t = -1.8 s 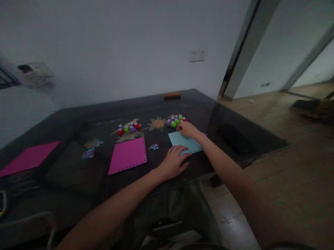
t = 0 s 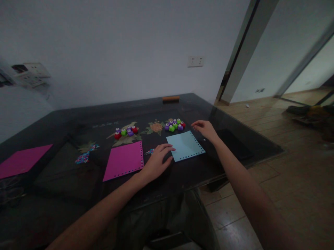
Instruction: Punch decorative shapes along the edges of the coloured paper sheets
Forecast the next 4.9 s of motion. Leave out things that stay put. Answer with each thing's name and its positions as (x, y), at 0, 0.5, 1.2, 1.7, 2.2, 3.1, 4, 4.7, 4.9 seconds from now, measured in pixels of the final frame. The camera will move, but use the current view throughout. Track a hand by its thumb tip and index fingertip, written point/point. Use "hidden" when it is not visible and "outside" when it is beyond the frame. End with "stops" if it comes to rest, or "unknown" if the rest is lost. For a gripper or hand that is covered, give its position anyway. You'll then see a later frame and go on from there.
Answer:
left hand: (172, 155)/(177, 149) (173, 170)/(180, 166) (170, 174)/(179, 163) (172, 175)/(179, 162) (171, 174)/(180, 160) (172, 172)/(180, 160) (122, 152)/(122, 142) (121, 156)/(120, 146) (121, 156)/(120, 146)
right hand: (195, 127)/(192, 126) (197, 131)/(195, 130) (196, 130)/(194, 128) (195, 130)/(194, 130) (194, 130)/(194, 130) (196, 130)/(195, 129) (141, 145)/(139, 138) (139, 150)/(138, 142) (138, 150)/(138, 143)

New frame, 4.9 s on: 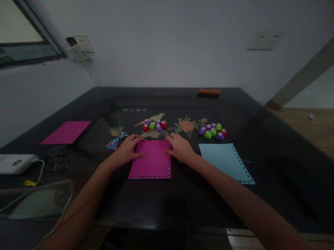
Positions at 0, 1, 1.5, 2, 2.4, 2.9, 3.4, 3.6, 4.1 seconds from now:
pink paper sheet with punched edges: (152, 158) (152, 157) (155, 149) (163, 136) (162, 135) (156, 130) (129, 116) stops
left hand: (147, 155)/(146, 142) (142, 140)/(139, 141) (142, 137)/(142, 137) (153, 151)/(151, 157) (152, 150)/(150, 158) (149, 147)/(144, 155) (138, 135)/(138, 141) (137, 135)/(139, 141) (135, 133)/(136, 142)
right hand: (165, 152)/(166, 144) (166, 142)/(168, 146) (167, 140)/(172, 144) (176, 129)/(179, 133) (175, 128)/(180, 133) (179, 121)/(179, 127) (170, 125)/(170, 128) (164, 124)/(167, 126) (162, 123)/(166, 123)

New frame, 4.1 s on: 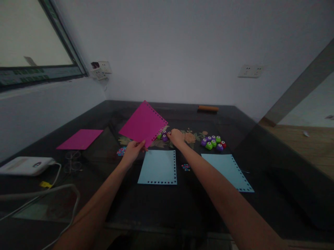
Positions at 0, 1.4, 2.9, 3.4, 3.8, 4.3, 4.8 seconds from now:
pink paper sheet with punched edges: (144, 124) (177, 134) (183, 139) stops
red craft punch: (170, 135) (195, 159) stops
left hand: (147, 141)/(147, 149) (183, 151)/(182, 157) (186, 159)/(185, 163) stops
right hand: (168, 134)/(171, 134) (192, 165)/(190, 155) (191, 164)/(191, 159) stops

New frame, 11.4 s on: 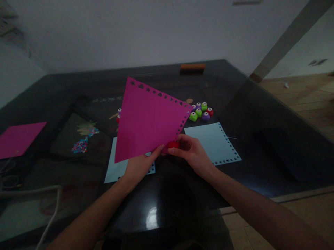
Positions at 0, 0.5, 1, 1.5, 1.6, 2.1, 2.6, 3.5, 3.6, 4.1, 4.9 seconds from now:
pink paper sheet with punched edges: (148, 120) (145, 116) (139, 116) (138, 112) (138, 111) (140, 113) (140, 112) (140, 115) (139, 114) (139, 114) (142, 116)
red craft punch: (173, 145) (171, 144) (171, 144) (175, 139) (176, 138) (178, 139) (180, 137) (176, 141) (175, 140) (181, 134) (196, 121)
left hand: (158, 148)/(160, 146) (160, 142)/(159, 138) (156, 140)/(156, 136) (153, 137)/(152, 135) (153, 137)/(150, 136) (154, 138)/(153, 139) (154, 138)/(154, 139) (154, 137)/(153, 140) (154, 137)/(154, 139) (151, 135)/(152, 140) (156, 138)/(154, 144)
right hand: (168, 151)/(170, 144) (165, 152)/(167, 142) (165, 153)/(166, 139) (179, 130)/(169, 138) (181, 129)/(169, 137) (180, 129)/(168, 141) (181, 128)/(177, 138) (174, 135)/(172, 142) (174, 135)/(172, 140) (174, 142)/(174, 128) (189, 128)/(191, 117)

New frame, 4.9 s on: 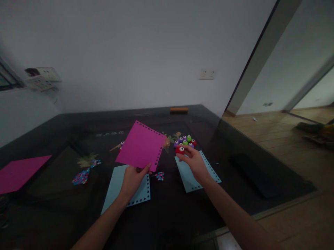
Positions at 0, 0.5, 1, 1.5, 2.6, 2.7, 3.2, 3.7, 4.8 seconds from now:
pink paper sheet with punched edges: (142, 147) (144, 148) (146, 148) (148, 148) (174, 158) (174, 158) (175, 159) (187, 153) (198, 168)
left hand: (152, 165)/(150, 170) (153, 166)/(153, 171) (153, 166)/(152, 171) (154, 167)/(152, 172) (162, 174)/(160, 177) (163, 175)/(160, 178) (162, 174)/(163, 171) (159, 173)/(162, 170) (179, 183)/(181, 172)
right hand: (176, 155)/(177, 147) (184, 152)/(183, 147) (181, 151)/(179, 146) (180, 148)/(179, 142) (187, 157)/(189, 157) (188, 157)/(189, 157) (188, 157)/(190, 158) (199, 151)/(200, 150) (206, 161)/(207, 158)

